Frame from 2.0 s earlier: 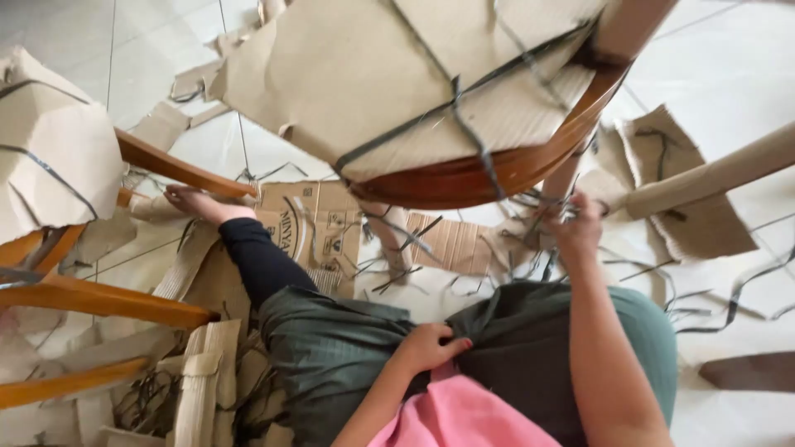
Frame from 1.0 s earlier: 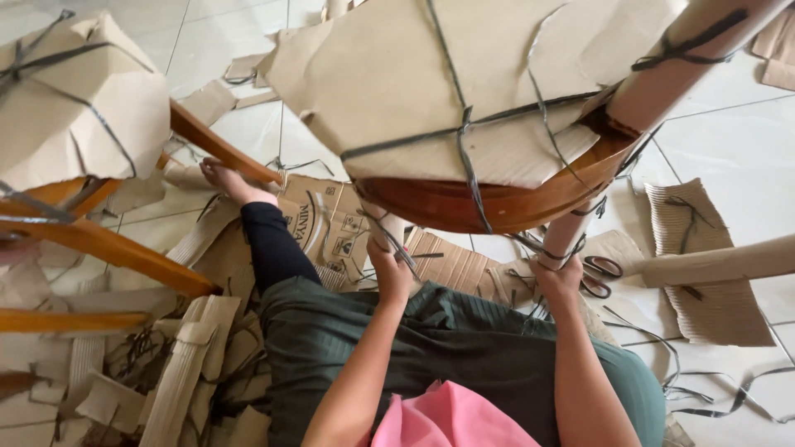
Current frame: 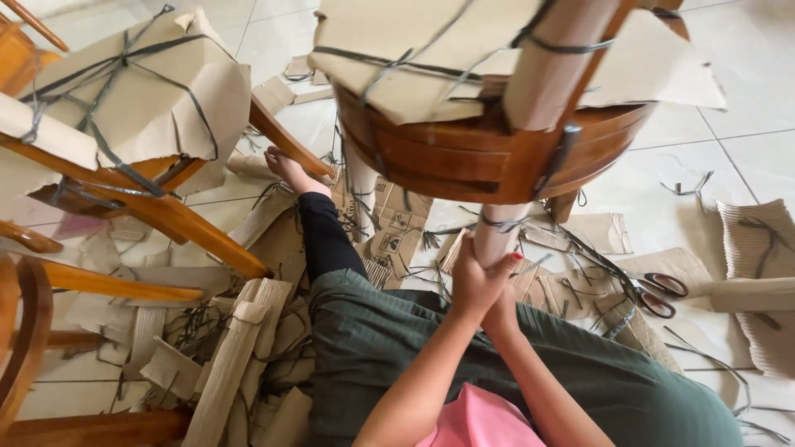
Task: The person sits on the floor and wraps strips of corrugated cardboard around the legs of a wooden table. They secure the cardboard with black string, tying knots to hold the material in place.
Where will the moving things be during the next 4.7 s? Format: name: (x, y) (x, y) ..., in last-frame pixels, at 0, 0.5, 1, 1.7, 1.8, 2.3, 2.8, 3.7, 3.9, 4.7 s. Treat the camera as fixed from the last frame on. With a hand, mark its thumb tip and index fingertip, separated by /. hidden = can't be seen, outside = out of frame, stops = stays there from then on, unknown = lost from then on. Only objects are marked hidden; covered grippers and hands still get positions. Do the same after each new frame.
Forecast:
wooden chair wrapped in cardboard: (497, 87) (427, 116) (428, 127) (458, 115) (465, 109) (464, 105) (464, 104) (493, 128) (568, 189) (568, 189)
left hand: (524, 258)/(488, 233) (448, 259)/(424, 248) (448, 264)/(426, 253) (496, 234)/(468, 229) (508, 226)/(478, 223) (540, 212)/(512, 214) (568, 193)/(537, 197) (558, 227)/(525, 205) (475, 299)/(460, 268) (433, 376)/(433, 379)
right hand: (469, 283)/(478, 267) (445, 298)/(447, 287) (444, 310)/(448, 294) (459, 297)/(471, 274) (464, 292)/(477, 270) (490, 277)/(505, 261) (518, 253)/(528, 247) (530, 248)/(549, 242) (551, 255)/(557, 236) (397, 264)/(409, 265)

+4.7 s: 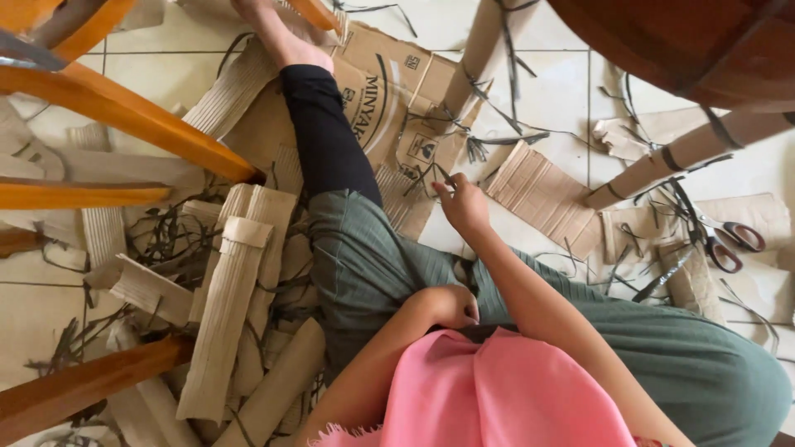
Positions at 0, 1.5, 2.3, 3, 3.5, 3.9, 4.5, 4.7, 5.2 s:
corrugated cardboard strip: (401, 199) (401, 199) (499, 187) (448, 169) (454, 168) (401, 191) (408, 205) (411, 198) (464, 225)
black string: (437, 174) (440, 211) (587, 185) (498, 217) (517, 198) (539, 222) (500, 219) (513, 224) (557, 247)
left hand: (479, 329)/(475, 328) (465, 310)/(435, 281) (467, 286)/(459, 288) (453, 230)/(452, 238) (449, 227)/(444, 236) (420, 213)/(413, 211) (422, 219)/(417, 219) (429, 220)/(425, 221) (470, 260)/(467, 265)
right hand: (435, 185)/(448, 186) (421, 221)/(430, 217) (558, 181)/(564, 176) (489, 237)/(494, 224) (491, 220)/(493, 220) (510, 231)/(522, 215) (467, 230)/(471, 229) (500, 234)/(501, 234) (540, 264)/(541, 265)

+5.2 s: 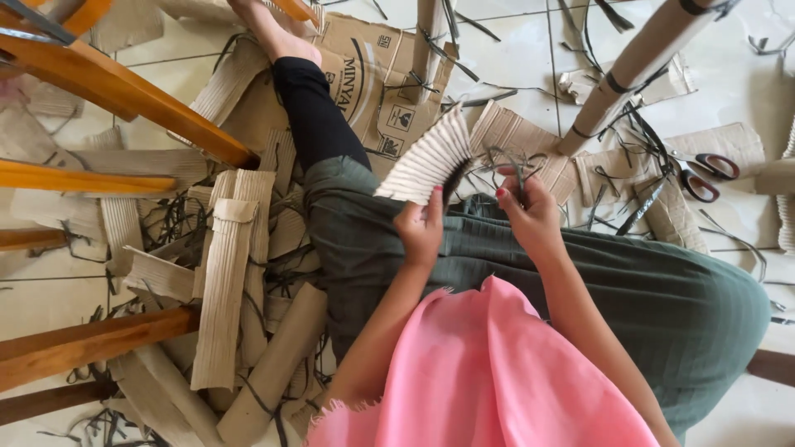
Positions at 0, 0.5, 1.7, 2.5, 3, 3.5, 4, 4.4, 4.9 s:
corrugated cardboard strip: (431, 161) (558, 208) outside (706, 207) outside outside outside outside outside
left hand: (438, 189)/(436, 195) (520, 240)/(521, 215) (619, 278)/(627, 249) (616, 243)/(625, 221) outside outside outside (791, 335)/outside (738, 275)/(760, 268)
right hand: (503, 186)/(503, 187) (508, 242)/(528, 205) (709, 308)/(736, 294) (665, 261)/(670, 253) outside outside outside outside outside

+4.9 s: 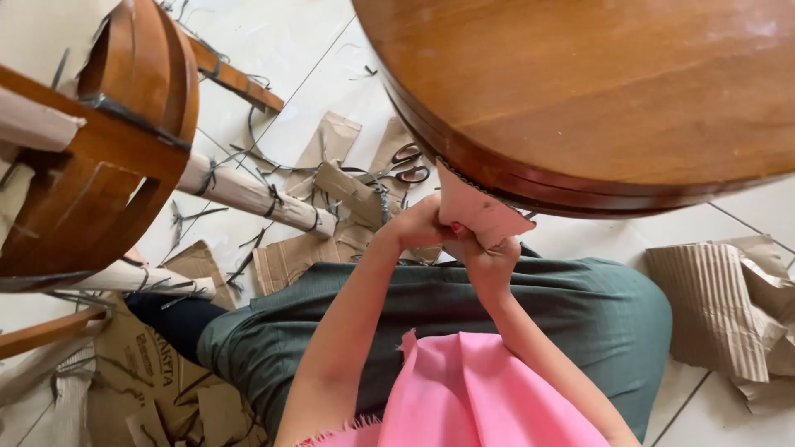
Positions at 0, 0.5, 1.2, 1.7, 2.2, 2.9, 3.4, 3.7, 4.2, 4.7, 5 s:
corrugated cardboard strip: (478, 209) (473, 227) (470, 226) (450, 228) (444, 237) stops
black string: hidden hidden (512, 255) (503, 253) (480, 343) (449, 292) (435, 285) (448, 289) (461, 309) (472, 319) (468, 309)
left hand: (456, 238)/(464, 220) (457, 248)/(462, 221) (410, 255)/(413, 245) (438, 270)/(429, 246) (445, 274)/(446, 253) (440, 273)/(431, 235) (415, 249)/(419, 230) (432, 270)/(424, 245) (438, 291)/(440, 278) (479, 300)/(482, 295) (473, 308)/(482, 296)
right hand: (464, 225)/(465, 219) (449, 244)/(462, 235) (466, 250)/(484, 246) (452, 257)/(497, 225) (477, 348)/(462, 342) (421, 313)/(414, 303) (428, 289)/(424, 288) (447, 285)/(441, 289) (457, 329)/(456, 312) (473, 326)/(491, 334) (471, 321)/(488, 325)

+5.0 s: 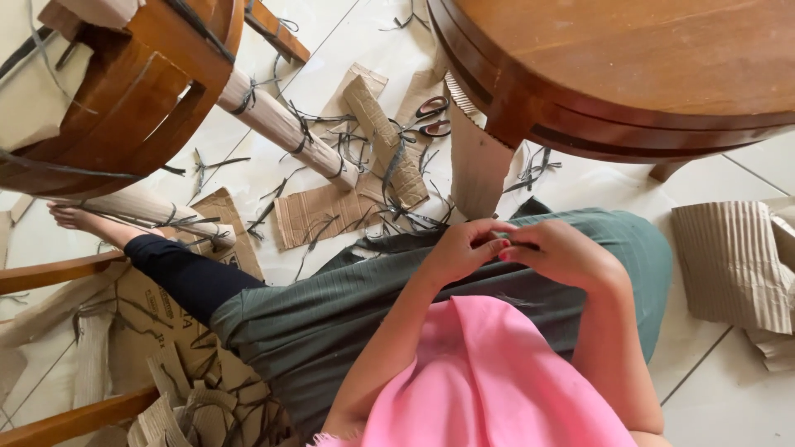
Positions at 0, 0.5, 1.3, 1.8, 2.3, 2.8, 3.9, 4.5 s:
corrugated cardboard strip: (477, 168) (477, 168) (495, 171) (495, 169) (487, 183) (489, 173) (494, 156) (501, 151)
black string: (503, 238) (497, 217) (485, 219) hidden hidden hidden hidden hidden
black string: (534, 171) (534, 171) (565, 169) (545, 182) (529, 210) (499, 148) (540, 161) (534, 170)
left hand: (506, 242)/(515, 232) (466, 222)/(471, 225) (507, 179)/(476, 135) (506, 183)/(471, 149) (472, 124)/(488, 122) (457, 127)/(460, 121) (504, 153)/(507, 156) (521, 165)/(525, 163)
right hand: (504, 253)/(520, 260) (540, 214)/(537, 215) (583, 169)/(578, 166) (555, 156)/(553, 166) (524, 153)/(537, 169) (498, 200)/(532, 166) (568, 184)/(570, 181) (497, 190)/(490, 184)

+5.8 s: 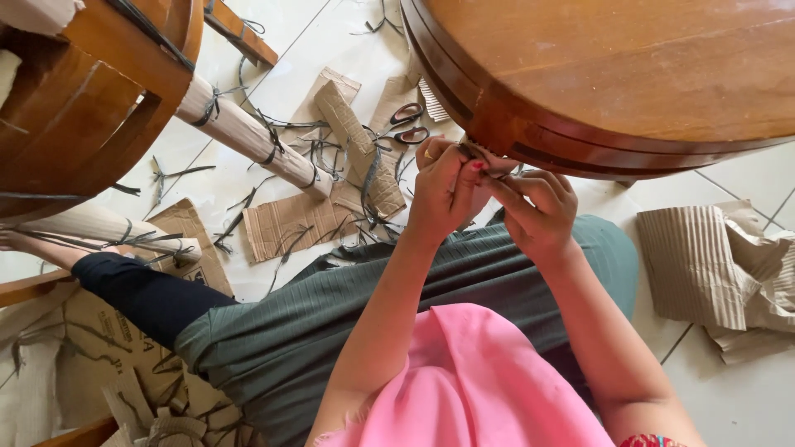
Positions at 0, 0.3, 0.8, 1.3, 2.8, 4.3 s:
black string: (488, 169) (493, 168) (481, 169) (477, 172) (464, 158) (483, 166)
left hand: (478, 160)/(478, 176) (480, 163)/(470, 166) (482, 188)/(478, 180) (480, 182)/(475, 176) (439, 151)/(438, 137) (478, 191)/(473, 179)
right hand: (510, 188)/(484, 180) (505, 181)/(487, 178) (494, 182)/(491, 180) (489, 181)/(488, 178) (495, 175)/(496, 191) (464, 184)/(473, 187)

